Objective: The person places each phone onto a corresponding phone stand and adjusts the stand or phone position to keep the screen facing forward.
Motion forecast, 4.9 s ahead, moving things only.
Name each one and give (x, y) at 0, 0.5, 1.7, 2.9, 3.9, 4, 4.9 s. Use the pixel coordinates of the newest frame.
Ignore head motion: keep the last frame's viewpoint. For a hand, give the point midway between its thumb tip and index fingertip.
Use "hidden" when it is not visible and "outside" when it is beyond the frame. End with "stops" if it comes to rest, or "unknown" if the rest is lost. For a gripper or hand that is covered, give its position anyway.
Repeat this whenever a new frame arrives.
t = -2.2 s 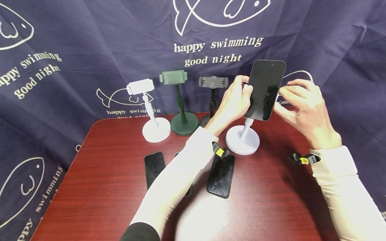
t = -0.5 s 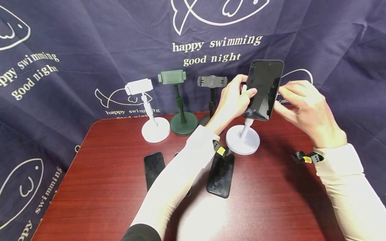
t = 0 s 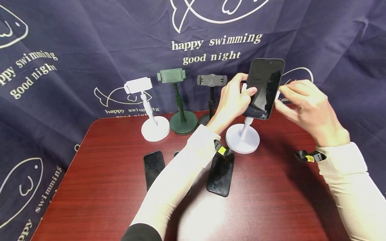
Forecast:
left hand: (257, 83) (257, 82) (256, 86) (252, 93) stops

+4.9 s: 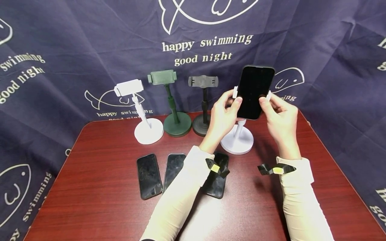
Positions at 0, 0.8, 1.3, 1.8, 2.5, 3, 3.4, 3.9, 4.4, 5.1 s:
left hand: (244, 94) (240, 104) (215, 115) (191, 104) (195, 80) (196, 75) (196, 77) stops
right hand: (265, 95) (261, 107) (251, 126) (232, 140) (206, 127) (206, 125) (209, 128) (208, 129) (208, 131) (208, 134)

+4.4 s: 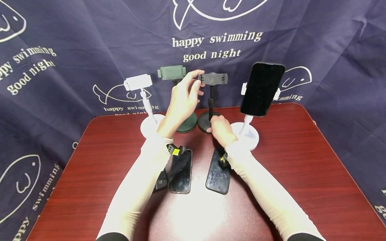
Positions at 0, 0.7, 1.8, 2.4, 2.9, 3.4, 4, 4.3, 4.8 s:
black phone stand: (211, 102) (211, 104) (210, 108) (209, 111) stops
left hand: (206, 75) (206, 76) (205, 82) (203, 86) (202, 89) stops
right hand: (214, 128) (214, 131) (214, 137) (214, 141) (213, 143) (213, 144) (212, 143) (212, 139) (214, 140)

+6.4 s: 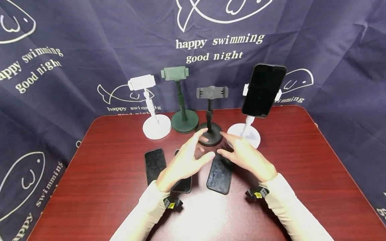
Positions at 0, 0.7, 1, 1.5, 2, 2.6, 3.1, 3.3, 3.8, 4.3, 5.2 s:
left hand: (214, 141) (217, 154) (216, 160) (212, 176) (216, 182) (217, 178) (215, 182) (215, 181) (214, 180) (214, 183) (214, 169)
right hand: (223, 142) (224, 144) (225, 146) (230, 155) (233, 161) (232, 161) (233, 161) (233, 162) (230, 155) (229, 151) (227, 146)

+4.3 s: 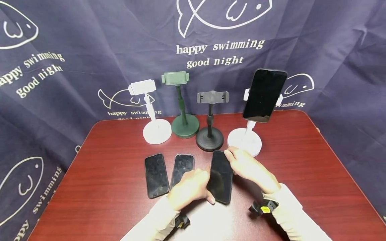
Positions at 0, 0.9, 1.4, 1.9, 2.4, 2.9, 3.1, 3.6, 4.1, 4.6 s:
black smartphone with smudged screen: (220, 177) (222, 174) (221, 166) (218, 160) (217, 157) (213, 152) (212, 150) (213, 149) stops
left hand: (215, 188) (215, 174) (217, 162) (213, 156) (211, 153) (206, 148) (206, 147) (208, 145) (209, 145) (210, 147)
right hand: (230, 156) (228, 151) (235, 147) (231, 148) (230, 150) (229, 155) stops

